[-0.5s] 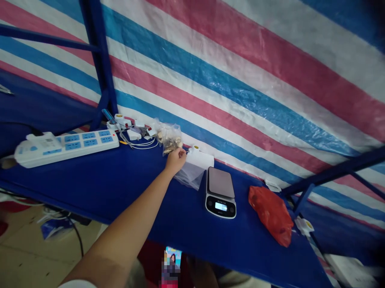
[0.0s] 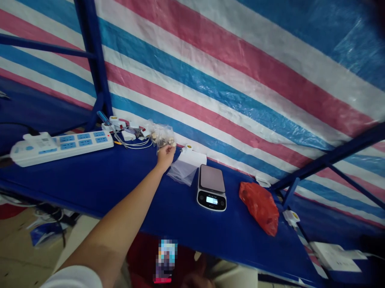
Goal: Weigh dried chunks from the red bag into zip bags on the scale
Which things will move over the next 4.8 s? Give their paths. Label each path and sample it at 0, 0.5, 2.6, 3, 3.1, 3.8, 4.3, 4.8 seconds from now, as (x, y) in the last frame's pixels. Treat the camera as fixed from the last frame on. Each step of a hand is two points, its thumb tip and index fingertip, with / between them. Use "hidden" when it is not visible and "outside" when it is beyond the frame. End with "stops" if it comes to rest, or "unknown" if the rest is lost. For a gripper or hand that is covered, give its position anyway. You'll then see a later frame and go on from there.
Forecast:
clear zip bag: hidden hidden (185, 170) (186, 170) (186, 170) (185, 167) (199, 171) (203, 174)
red plastic bag: (260, 206) (260, 206) hidden (256, 196) stops
handful of dried chunks: hidden hidden hidden (271, 206) (277, 214) (211, 177) stops
left hand: (175, 147)/(174, 151) (176, 148)/(174, 151) (181, 161)/(186, 162) (185, 157)/(188, 156) (186, 157)/(189, 158) (197, 166)/(202, 163) (204, 169)/(208, 168) (208, 175)/(210, 172)

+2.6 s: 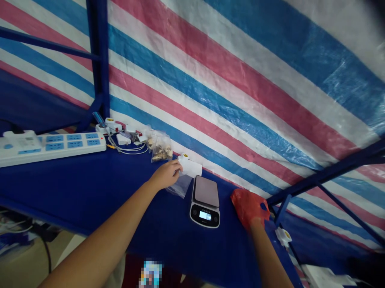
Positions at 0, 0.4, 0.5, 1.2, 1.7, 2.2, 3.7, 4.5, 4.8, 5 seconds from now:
clear zip bag: (180, 181) (181, 181) (181, 181) (177, 180) (189, 185) (193, 189) (203, 197) (207, 203) (205, 200) (204, 196)
handful of dried chunks: hidden (265, 225) (271, 234) (203, 193) (202, 193) (204, 192) (213, 193) (219, 189) (216, 188) (206, 192)
left hand: (177, 171)/(182, 173) (181, 167)/(184, 166) (183, 168)/(186, 169) (194, 178)/(199, 175) (200, 182)/(205, 181) (204, 189)/(207, 186) (212, 202)/(218, 180) (214, 211)/(221, 184) (215, 210)/(221, 186) (212, 209)/(217, 184)

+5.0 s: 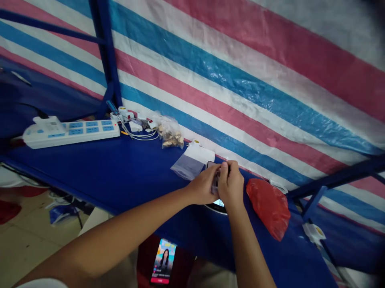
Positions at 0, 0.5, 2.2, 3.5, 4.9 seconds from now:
clear zip bag: (216, 181) (222, 179) (222, 178) (222, 179) (214, 171)
red plastic bag: (269, 206) (269, 206) (269, 206) (269, 206) (269, 198)
handful of dried chunks: (218, 178) (220, 175) (217, 170) (219, 172) (214, 168)
left hand: (224, 194)/(229, 167) (224, 195)/(225, 166) (203, 146)/(197, 150) (229, 181)/(230, 171) (254, 191)/(252, 189)
right hand: (225, 163)/(222, 167) (236, 158)/(235, 161) unknown

